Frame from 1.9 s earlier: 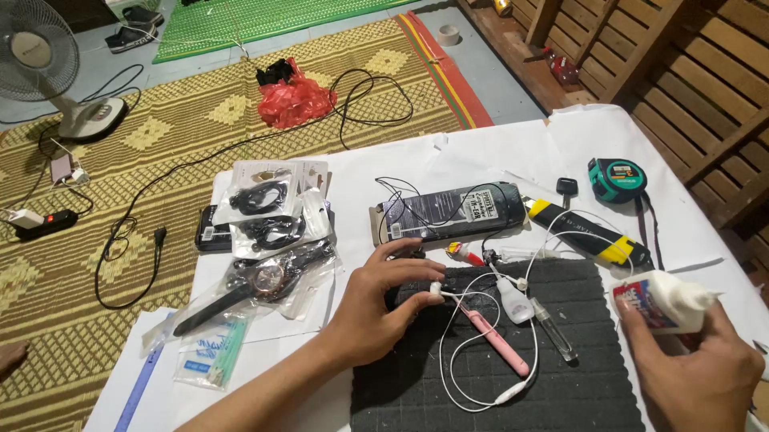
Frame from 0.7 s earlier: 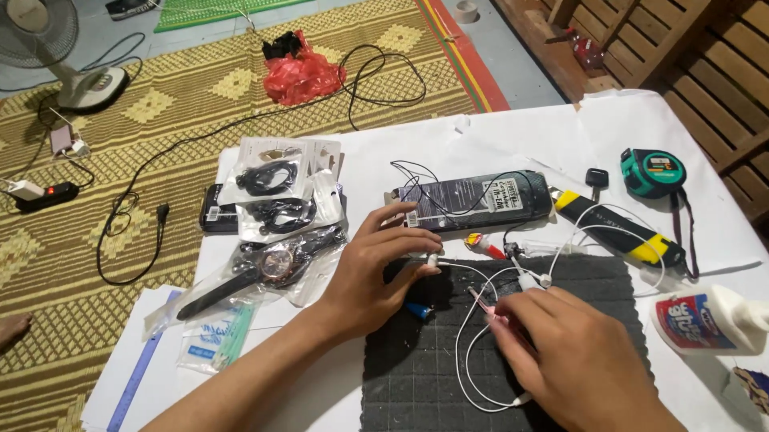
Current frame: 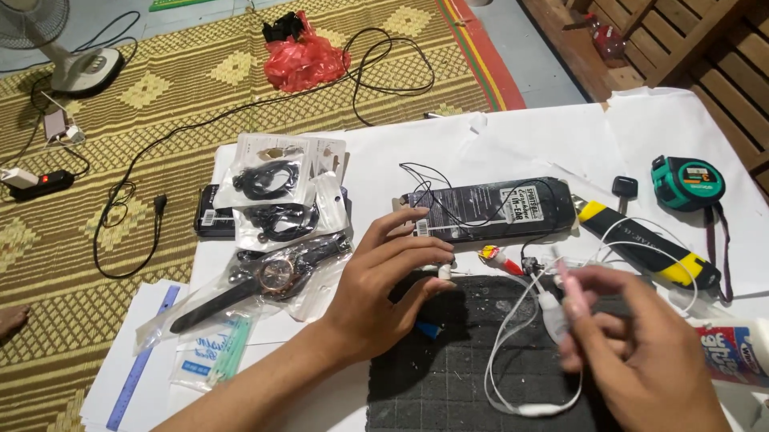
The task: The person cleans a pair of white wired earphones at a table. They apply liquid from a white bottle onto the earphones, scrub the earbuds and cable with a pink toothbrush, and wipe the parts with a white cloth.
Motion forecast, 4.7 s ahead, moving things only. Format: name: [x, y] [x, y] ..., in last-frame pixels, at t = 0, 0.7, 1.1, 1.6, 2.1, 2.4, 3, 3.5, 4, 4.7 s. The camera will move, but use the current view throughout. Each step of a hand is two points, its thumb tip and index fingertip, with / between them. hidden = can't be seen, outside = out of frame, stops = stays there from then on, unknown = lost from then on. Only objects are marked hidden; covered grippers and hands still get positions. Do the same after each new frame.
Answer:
pink pen-shaped tool: [574, 298] [633, 367] [550, 311] [529, 298] [548, 276] [528, 281] [522, 276] stops
white wired earphones: [511, 314] [501, 313] [495, 318] [488, 327] [491, 323] [490, 323] [490, 317] stops
left hand: [450, 284]/[451, 266] [450, 283]/[451, 266] [451, 295]/[457, 279] [450, 301]/[464, 280] [449, 299]/[461, 273] [450, 292]/[456, 269] [461, 299]/[467, 274] [472, 318]/[469, 283] [457, 291]/[469, 286] [460, 293]/[471, 284]
right hand: [578, 317]/[575, 277] [644, 343]/[629, 302] [563, 318]/[541, 290] [503, 298]/[499, 300] [524, 277]/[513, 279] [495, 300]/[494, 281] [496, 293]/[481, 275] [495, 293]/[479, 278] [496, 295]/[477, 278] [489, 284]/[478, 285]

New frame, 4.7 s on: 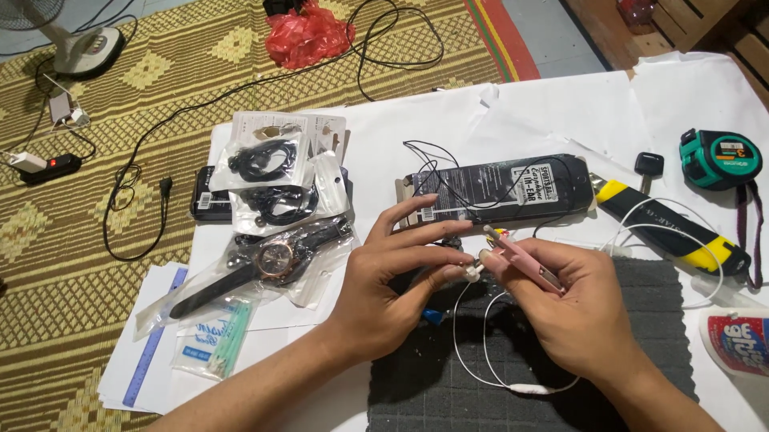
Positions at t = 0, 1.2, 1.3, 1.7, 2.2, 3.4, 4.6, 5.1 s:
pink pen-shaped tool: [525, 262] [537, 275] [530, 281] [524, 286] [524, 288] [525, 290] [535, 287] [526, 251]
left hand: [461, 277]/[472, 267] [451, 271]/[455, 250] [457, 280]/[461, 256] [461, 292]/[467, 267] stops
right hand: [492, 268]/[481, 268] [527, 281]/[524, 267] [520, 290]/[517, 277] [509, 291]/[507, 278] [503, 291]/[500, 282] [507, 296]/[503, 288] [518, 290]/[516, 282] [541, 260]/[517, 282]

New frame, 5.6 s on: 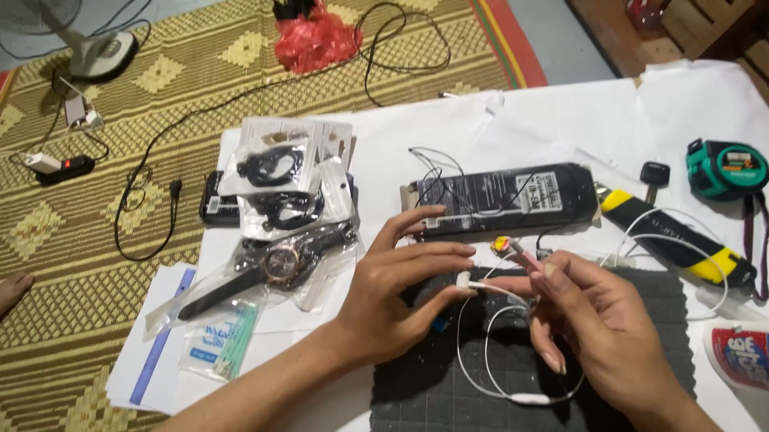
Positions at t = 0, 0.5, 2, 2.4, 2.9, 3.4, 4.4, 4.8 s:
pink pen-shaped tool: [532, 265] [564, 272] [575, 264] [597, 269] [590, 268] [606, 268] [522, 306] [527, 303]
white wired earphones: [496, 317] [495, 319] [500, 320] [503, 320] [503, 320] [501, 333] [499, 343] [498, 340]
left hand: [465, 296]/[471, 274] [469, 304]/[475, 280] [475, 308]/[481, 280] [475, 309]/[481, 276] [472, 303]/[479, 278] [460, 293]/[471, 260] [466, 305]/[486, 279] [466, 301]/[480, 272]
right hand: [553, 271]/[533, 297] [494, 302]/[495, 294] [514, 297]/[523, 276] [522, 296]/[570, 294] [516, 295]/[562, 295] [621, 231]/[543, 274] [500, 308]/[483, 316] [509, 309]/[494, 293]

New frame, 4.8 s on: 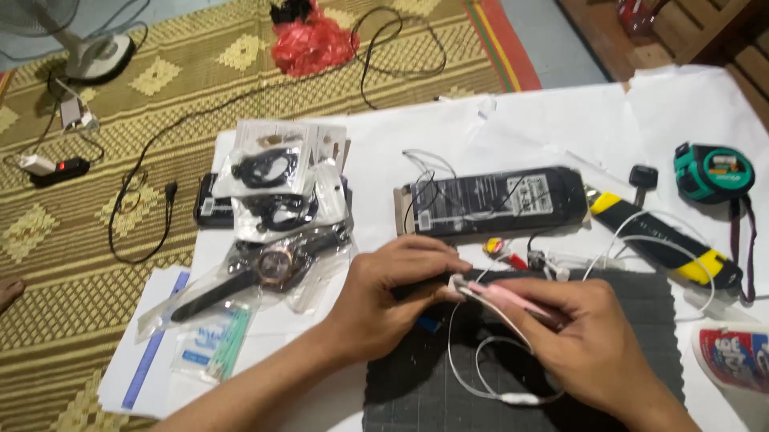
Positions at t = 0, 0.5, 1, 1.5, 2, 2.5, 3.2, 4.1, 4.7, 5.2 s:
pink pen-shaped tool: [517, 302] [522, 302] [527, 294] [513, 295] [510, 290] [511, 306] [515, 300] [550, 269] [538, 274] [539, 267]
white wired earphones: [488, 338] [490, 336] [492, 336] [487, 334] [487, 331] [486, 337] [484, 340] [484, 323] [486, 329] [485, 332]
left hand: [457, 300]/[471, 271] [459, 302]/[472, 271] [454, 299]/[466, 270] [461, 309]/[466, 282] [466, 309]/[465, 281] [449, 297]/[447, 273] [448, 299]/[450, 279] [450, 302]/[453, 281] [449, 298]/[452, 280] [460, 310]/[460, 290]
right hand: [499, 308]/[485, 293] [502, 305]/[488, 299] [513, 294]/[490, 287] [493, 307]/[488, 286] [495, 304]/[486, 284] [496, 306]/[492, 294] [504, 302]/[499, 290] [493, 292]/[513, 289] [489, 293]/[490, 282] [482, 293]/[495, 273]

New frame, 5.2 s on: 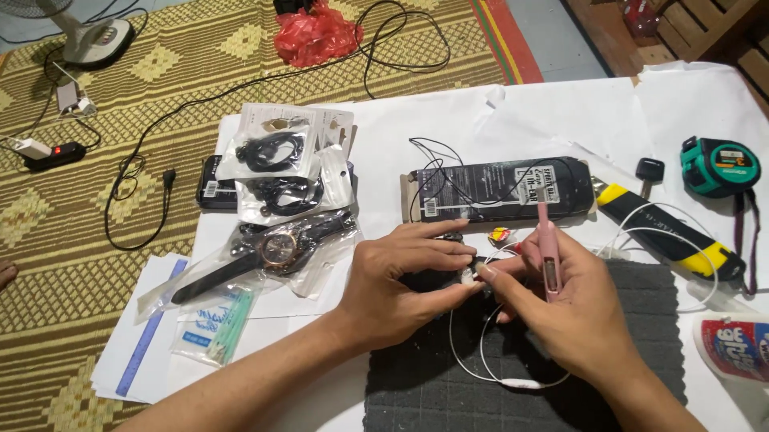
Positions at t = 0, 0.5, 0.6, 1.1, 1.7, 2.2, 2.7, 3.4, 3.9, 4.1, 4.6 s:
white glue bottle with red and blue label: [734, 348] [734, 348] [734, 348] [734, 348] [734, 348] [734, 348] [734, 348] [762, 347] [666, 303] [595, 293] [560, 283]
pink pen-shaped tool: [548, 251] [562, 247] [563, 248] [576, 239] [585, 246] [572, 250] [558, 330] [544, 341] stops
left hand: [467, 292]/[468, 272] [477, 297]/[473, 267] [478, 298]/[476, 268] [484, 312]/[472, 245] [485, 305]/[476, 259] [472, 288]/[473, 265] [472, 284]/[468, 259] [477, 299]/[473, 274] [471, 298]/[468, 275] [473, 295]/[470, 273] [482, 306]/[478, 285]
right hand: [488, 278]/[501, 259] [495, 270]/[531, 263] [496, 269]/[531, 263] [508, 262]/[542, 258] [506, 268]/[549, 268] [515, 272]/[549, 277] [544, 327]/[558, 319] [709, 352]/outside [624, 313]/[635, 266] [572, 323]/[575, 258] [549, 314]/[552, 235]

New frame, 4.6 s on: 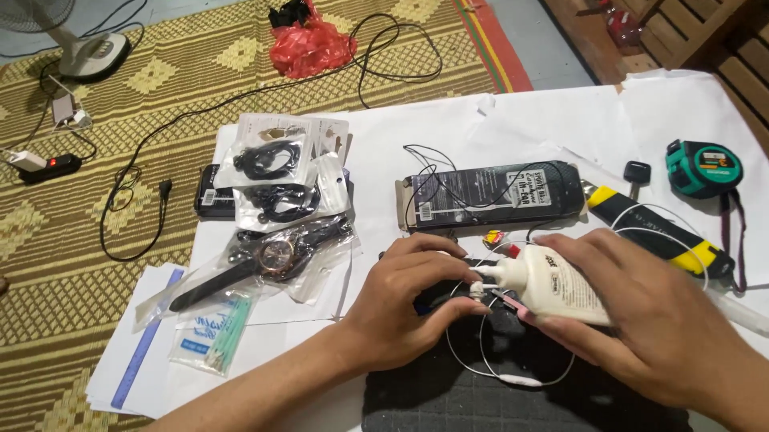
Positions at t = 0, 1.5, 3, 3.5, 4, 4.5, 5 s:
white glue bottle with red and blue label: [555, 286] [568, 293] [562, 299] [565, 300] [569, 299] [563, 303] [570, 296]
right hand: [546, 317]/[547, 240] [563, 330]/[544, 263] [552, 344]/[534, 269] [561, 342]/[535, 284] [560, 337]/[526, 283] [567, 340]/[543, 305] [561, 336]/[539, 286]

